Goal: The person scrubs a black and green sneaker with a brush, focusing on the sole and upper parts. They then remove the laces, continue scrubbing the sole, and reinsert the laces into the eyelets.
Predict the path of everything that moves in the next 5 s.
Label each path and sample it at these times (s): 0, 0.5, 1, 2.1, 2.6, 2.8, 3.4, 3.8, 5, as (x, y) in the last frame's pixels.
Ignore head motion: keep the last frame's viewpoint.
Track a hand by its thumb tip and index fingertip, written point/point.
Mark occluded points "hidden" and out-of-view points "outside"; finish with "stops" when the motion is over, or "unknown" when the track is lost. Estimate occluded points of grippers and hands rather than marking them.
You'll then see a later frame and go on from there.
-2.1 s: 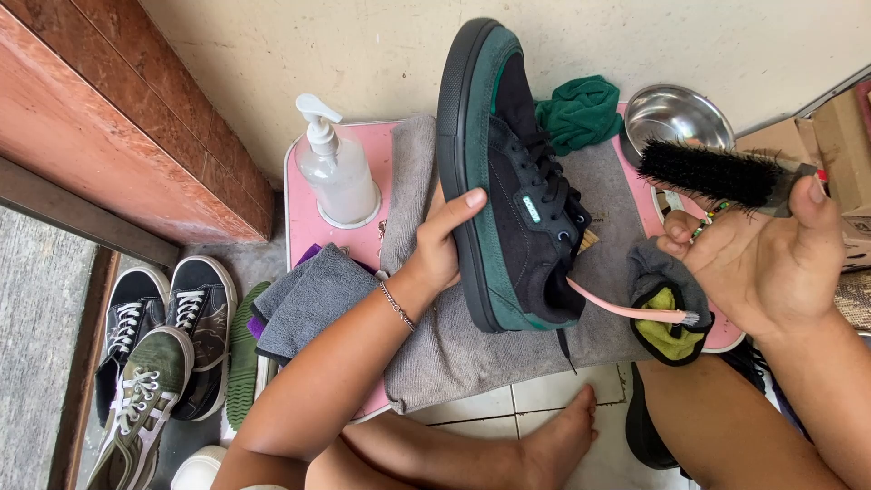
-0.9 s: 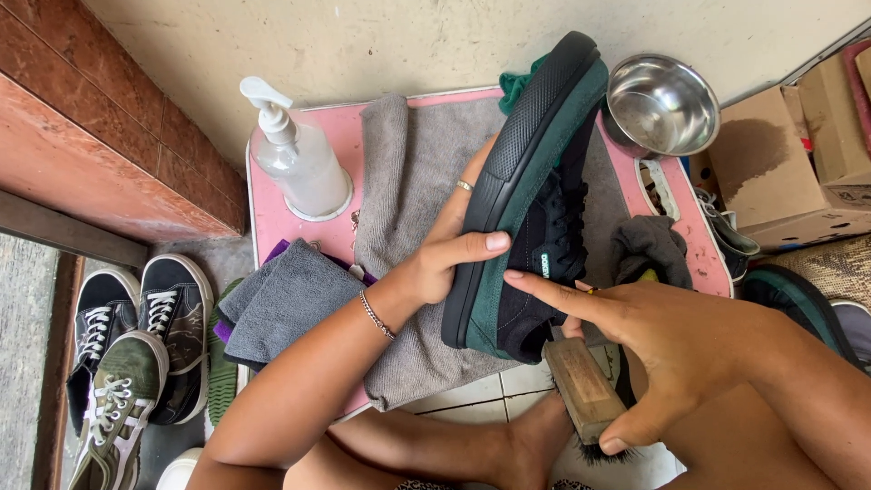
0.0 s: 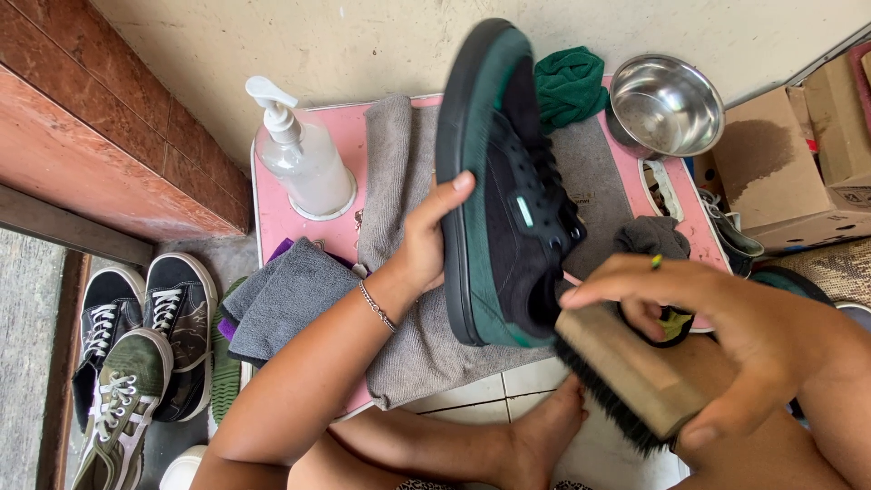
black and green sneaker: (504, 191) (491, 186) (486, 167) (501, 152) (498, 151) (502, 153) (506, 161) (513, 160) (549, 200)
wooden brush with black bristles: (626, 374) (706, 157) (681, 169) (633, 189) (591, 236) (590, 269) (612, 227) (567, 265) (619, 225)
black shoelace: (550, 177) (505, 124) (491, 113) (490, 93) (494, 90) (502, 94) (506, 100) hidden hidden
left hand: (467, 182)/(501, 190) (427, 148)/(462, 133) (453, 163)/(421, 133) (465, 168)/(466, 126) (462, 167)/(439, 109) (470, 175)/(436, 116) (450, 164)/(486, 148) (444, 160)/(502, 161) (519, 250)/(537, 143)
right hand: (693, 441)/(567, 299) (785, 165)/(691, 118) (764, 166)/(654, 134) (592, 258)/(709, 126) (579, 278)/(634, 187) (584, 323)/(608, 216) (589, 294)/(659, 181) (551, 302)/(596, 235) (595, 298)/(658, 150)

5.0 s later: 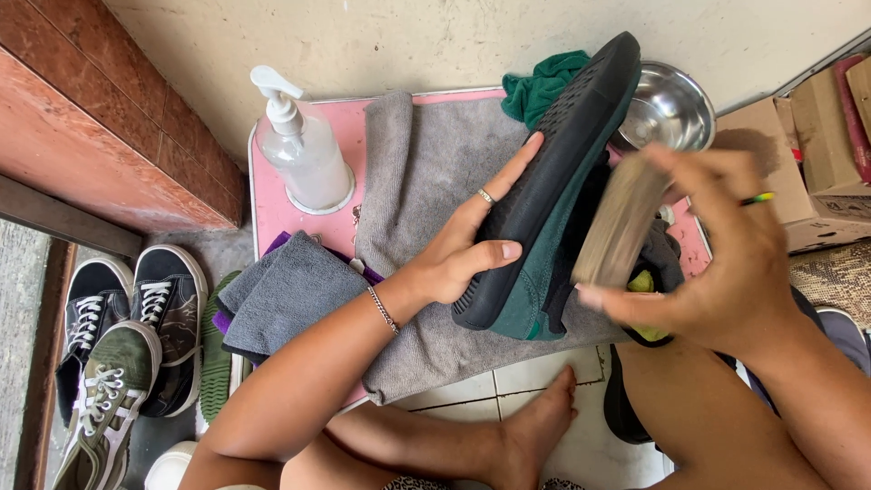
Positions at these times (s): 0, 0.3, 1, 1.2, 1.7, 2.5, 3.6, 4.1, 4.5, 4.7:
black and green sneaker: (548, 197) (553, 203) (572, 220) (558, 198) (574, 223) (551, 206) (520, 209) (531, 219) (523, 205) (546, 211)
wooden brush with black bristles: (615, 225) (620, 231) (585, 318) (578, 291) (621, 276) (647, 201) (597, 265) (621, 256) (585, 319) (637, 231)
black shoelace: hidden hidden hidden hidden hidden (596, 229) (502, 194) (520, 219) (509, 191) (542, 214)
left hand: (519, 246)/(537, 142) (506, 247)/(539, 146) (512, 262)/(555, 158) (512, 252)/(539, 150) (511, 264)/(566, 173) (485, 244)/(524, 145) (473, 164)/(546, 232) (480, 176)/(536, 196) (471, 165)/(539, 190) (478, 173)/(535, 203)
right hand: (590, 296)/(655, 152) (600, 305)/(657, 156) (582, 362)/(607, 216) (570, 371)/(597, 227) (622, 342)/(633, 208) (655, 261)/(675, 148) (596, 321)/(637, 197) (604, 320)/(675, 174) (591, 381)/(604, 234) (610, 308)/(689, 147)

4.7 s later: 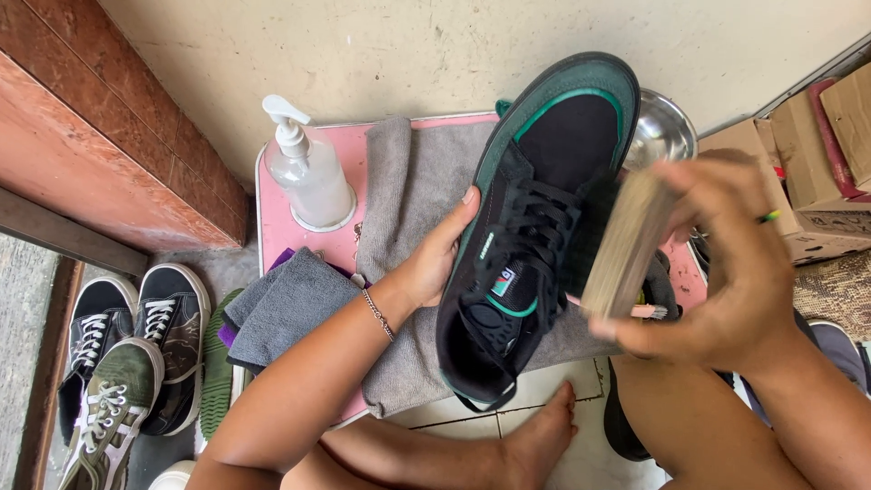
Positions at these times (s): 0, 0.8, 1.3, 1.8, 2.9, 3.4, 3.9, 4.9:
black and green sneaker: (538, 229) (553, 242) (552, 257) (553, 251) (489, 221) (488, 221) (488, 218) (516, 225)
wooden brush with black bristles: (619, 245) (667, 212) (636, 255) (754, 156) (547, 324) (533, 345) (534, 355) (582, 325)
black shoelace: (533, 231) (569, 276) (561, 298) (569, 286) (470, 208) (464, 208) (464, 203) (518, 230)
left hand: (473, 193)/(527, 221) (505, 230)/(539, 225) (504, 239)/(541, 235) (502, 231)/(533, 251) (450, 185)/(492, 198) (478, 202)/(545, 276) (481, 196)/(549, 266) (460, 193)/(522, 216)
right hand: (598, 318)/(661, 168) (624, 278)/(714, 137) (618, 318)/(669, 185) (670, 214)/(855, 98) (555, 366)/(565, 270) (546, 373)/(534, 295) (554, 391)/(529, 304) (595, 391)/(585, 258)

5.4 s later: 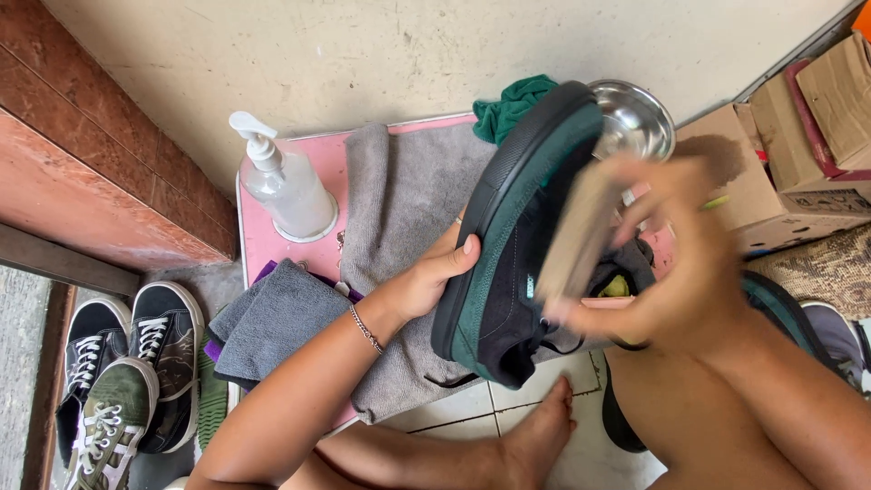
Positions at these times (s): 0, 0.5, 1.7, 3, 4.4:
black and green sneaker: (514, 234) (505, 225) (511, 249) (520, 255) (533, 245)
wooden brush with black bristles: (574, 238) (531, 287) (569, 247) (611, 247) (659, 158)
black shoelace: hidden hidden (531, 289) (542, 297) (564, 280)
left hand: (474, 240)/(506, 195) (464, 238)/(492, 172) (464, 238)/(498, 229) (464, 248)/(500, 250) (487, 263)/(517, 209)
right hand: (553, 304)/(612, 170) (524, 335)/(537, 224) (552, 301)/(594, 187) (588, 316)/(653, 180) (604, 229)/(752, 88)

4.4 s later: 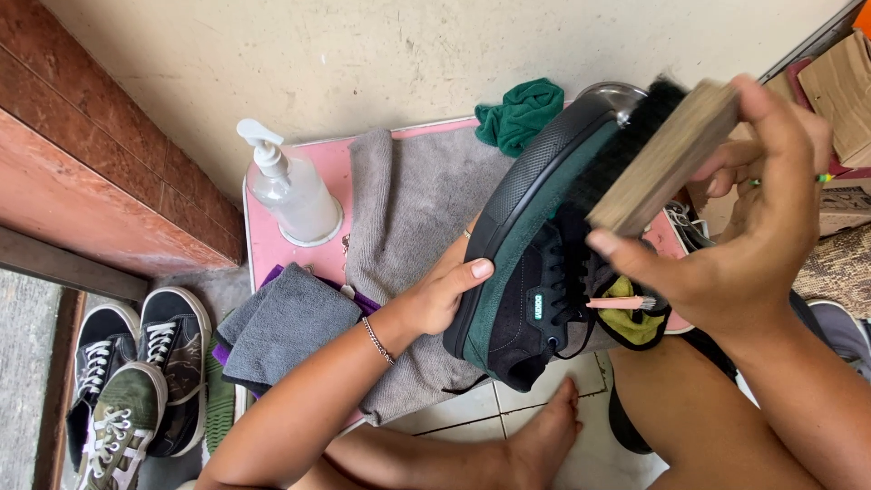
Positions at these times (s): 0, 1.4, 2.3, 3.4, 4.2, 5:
black and green sneaker: (533, 245) (522, 246) (419, 173) (423, 180) (439, 184) (444, 211)
wooden brush with black bristles: (656, 157) (637, 151) (604, 209) (568, 202) stops
pink long-handled toothbrush: (612, 302) (612, 302) (612, 302) (563, 186) (613, 197) (601, 203)
black shoelace: (565, 279) (558, 273) (420, 157) (425, 158) (443, 163) (447, 186)
left hand: (488, 263)/(517, 209) (475, 236)/(517, 223) (361, 160)/(425, 150) (381, 154)/(420, 151) (403, 168)/(428, 164) (407, 181)/(410, 174)
right hand: (603, 228)/(746, 86) (596, 218)/(699, 81) (584, 258)/(620, 160) (602, 218)/(605, 204) (555, 246)/(550, 208) (536, 264)/(514, 221)

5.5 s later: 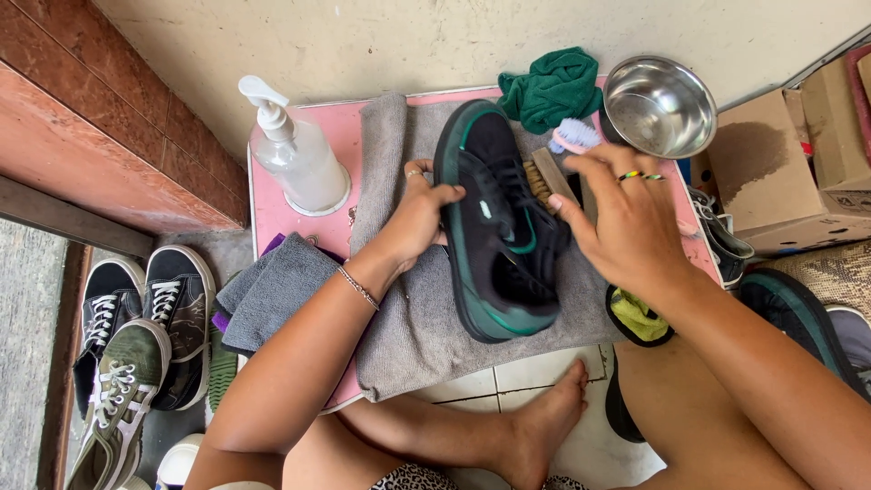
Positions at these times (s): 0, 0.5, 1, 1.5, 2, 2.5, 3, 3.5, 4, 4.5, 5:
black and green sneaker: (495, 220) (490, 253) (540, 221) (498, 201) (495, 258) stops
black shoelace: (508, 191) (517, 243) (567, 229) (509, 214) (495, 243) (498, 234) (501, 234) (495, 237) (515, 238) (502, 238) (505, 230)
left hand: (462, 187)/(445, 169) (486, 207)/(508, 176) (375, 109)/(438, 107) (445, 153)/(424, 85) (457, 184)/(461, 121) (458, 188)/(458, 182) (495, 212)/(503, 216) (494, 220)/(490, 208) (497, 206)/(520, 207) (478, 204)/(496, 176) (501, 204)/(498, 184)
right hand: (558, 199)/(569, 164) (590, 230)/(607, 152) (623, 220)/(627, 176) (535, 274)/(553, 198) (556, 216)/(558, 170) (537, 207)/(538, 196) (518, 224)/(508, 178) (488, 236)/(486, 217) (563, 204)/(542, 208) (521, 213)/(519, 213) (512, 207)/(551, 219)

